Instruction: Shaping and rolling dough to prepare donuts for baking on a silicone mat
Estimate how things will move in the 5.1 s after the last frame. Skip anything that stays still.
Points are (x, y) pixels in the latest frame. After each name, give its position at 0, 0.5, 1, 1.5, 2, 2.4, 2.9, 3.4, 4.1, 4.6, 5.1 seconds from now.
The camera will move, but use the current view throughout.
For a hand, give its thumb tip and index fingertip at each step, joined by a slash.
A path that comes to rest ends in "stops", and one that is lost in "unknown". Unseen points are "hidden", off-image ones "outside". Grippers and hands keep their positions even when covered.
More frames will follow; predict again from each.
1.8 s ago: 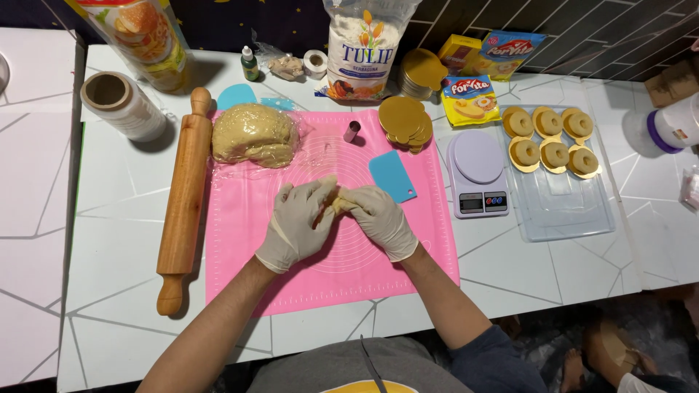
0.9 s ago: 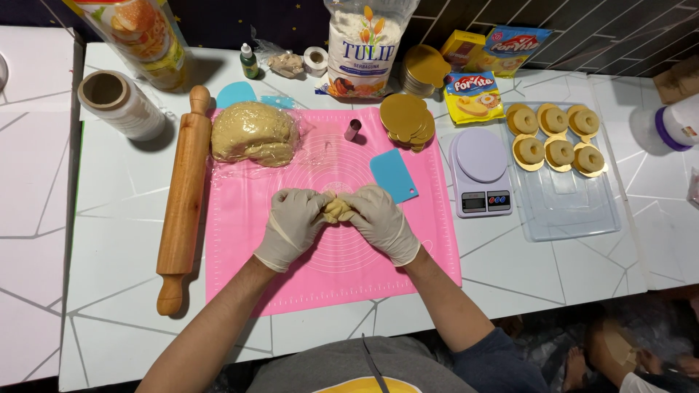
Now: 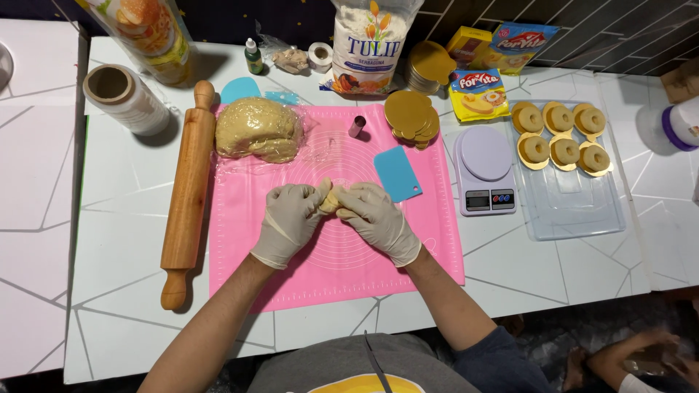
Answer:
small dough piece: (331, 201) (342, 201) (343, 199) (351, 203) stops
blue dough scraper: (398, 174) (396, 169) (421, 161) (422, 156) (430, 161) stops
wooden rolling pin: (188, 190) (188, 190) (188, 190) (188, 190) (186, 170) (303, 196) (323, 188) (324, 193) (322, 206) (323, 210) (323, 227)
left hand: (330, 210)/(326, 197) (349, 214)/(347, 182) (344, 206)/(341, 176) (266, 165)/(245, 140) (213, 188)/(177, 181) (304, 220)/(299, 171) (335, 191)/(330, 163) (333, 194)/(331, 177) (330, 208)/(310, 186) (326, 215)/(314, 183) (311, 237)/(306, 206)
right hand: (341, 212)/(339, 193) (382, 180)/(418, 153) (426, 163)/(436, 150) (416, 167)/(418, 155) (378, 194)/(372, 181) (407, 200)/(413, 174) (378, 182)/(378, 152) (371, 189)/(383, 181) (358, 190)/(359, 191) (361, 205)/(359, 195) (354, 234)/(359, 201)

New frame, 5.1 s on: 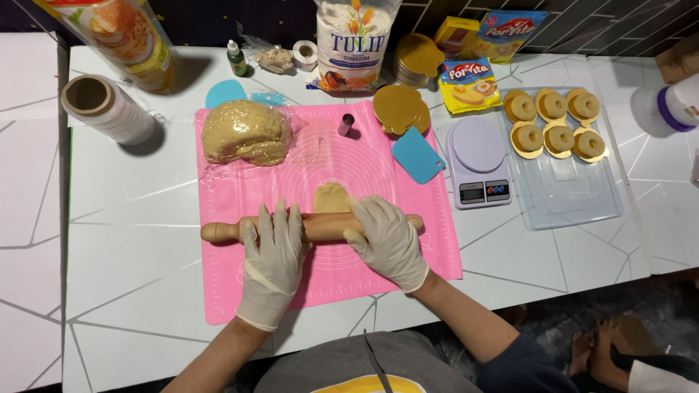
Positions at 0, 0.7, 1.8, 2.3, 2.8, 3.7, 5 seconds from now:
wooden rolling pin: (312, 227) (311, 208) (308, 178) (308, 184) (308, 188) (313, 213) (309, 233)
left hand: (301, 238)/(294, 206) (311, 228)/(291, 189) (299, 162)/(285, 164) (303, 177)/(296, 148) (305, 192)/(298, 161) (337, 212)/(318, 178) (288, 254)/(281, 208)
right hand: (345, 232)/(348, 199) (357, 217)/(366, 186) (357, 149)/(368, 156) (359, 165)/(360, 160) (358, 178)/(355, 154) (355, 218)/(359, 188) (355, 248)/(354, 207)

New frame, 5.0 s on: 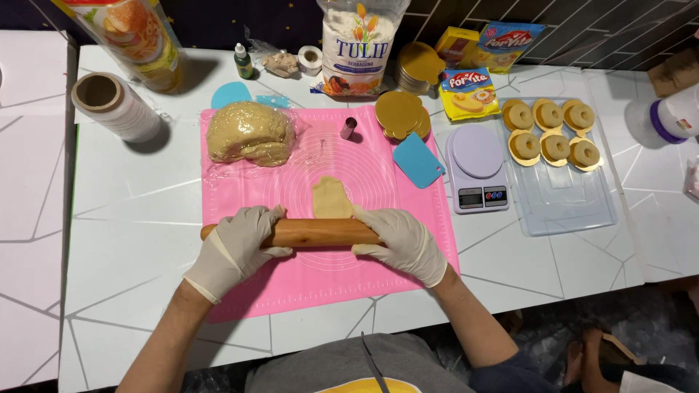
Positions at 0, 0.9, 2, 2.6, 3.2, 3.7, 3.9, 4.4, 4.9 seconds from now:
wooden rolling pin: (310, 233) (303, 176) (306, 189) (315, 172) (301, 152) (184, 132) (180, 138) (177, 146) (181, 145)
left hand: (288, 254)/(282, 208) (278, 153)/(267, 120) (307, 205)/(277, 147) (297, 198)/(288, 147) (278, 180)/(256, 155) (209, 153)/(181, 169) (203, 154)/(171, 166) (194, 155)/(142, 145) (332, 187)/(314, 149)
right hand: (354, 248)/(354, 208) (353, 142)/(355, 137) (339, 187)/(356, 151) (380, 160)/(385, 135) (394, 171)/(390, 145) (375, 168)/(370, 149) (366, 168)/(363, 150) (329, 176)/(333, 156) (328, 183)/(332, 159)

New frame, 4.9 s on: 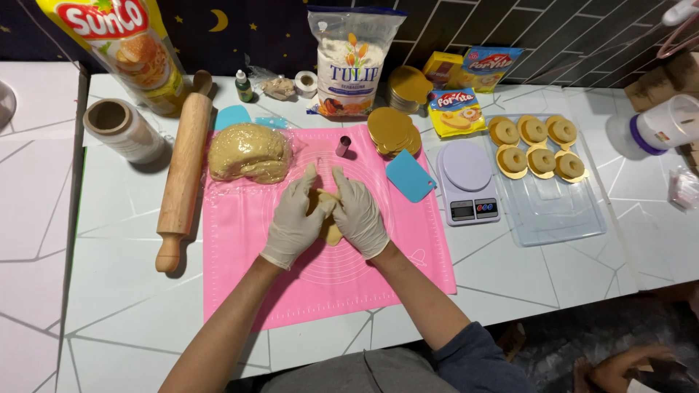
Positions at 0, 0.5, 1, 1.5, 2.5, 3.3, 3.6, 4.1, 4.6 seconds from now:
small dough piece: (327, 213) (334, 217) (340, 223) (336, 212) (343, 210) (352, 221) (355, 231) (346, 225) (336, 199)
left hand: (331, 203)/(313, 167) (336, 215)/(329, 212) (334, 213)/(335, 215) (335, 211)/(331, 207) (330, 211)/(331, 208) (344, 235)/(339, 216) (356, 255)/(346, 254) (356, 243)/(359, 222) (338, 213)/(329, 188)
right hand: (327, 199)/(330, 177) (324, 209)/(325, 201) (344, 193)/(343, 188) (336, 192)/(333, 194) (348, 187)/(346, 188) (346, 206)/(346, 205) (344, 208)/(345, 210) (343, 192)/(338, 196) (338, 209)/(343, 182)

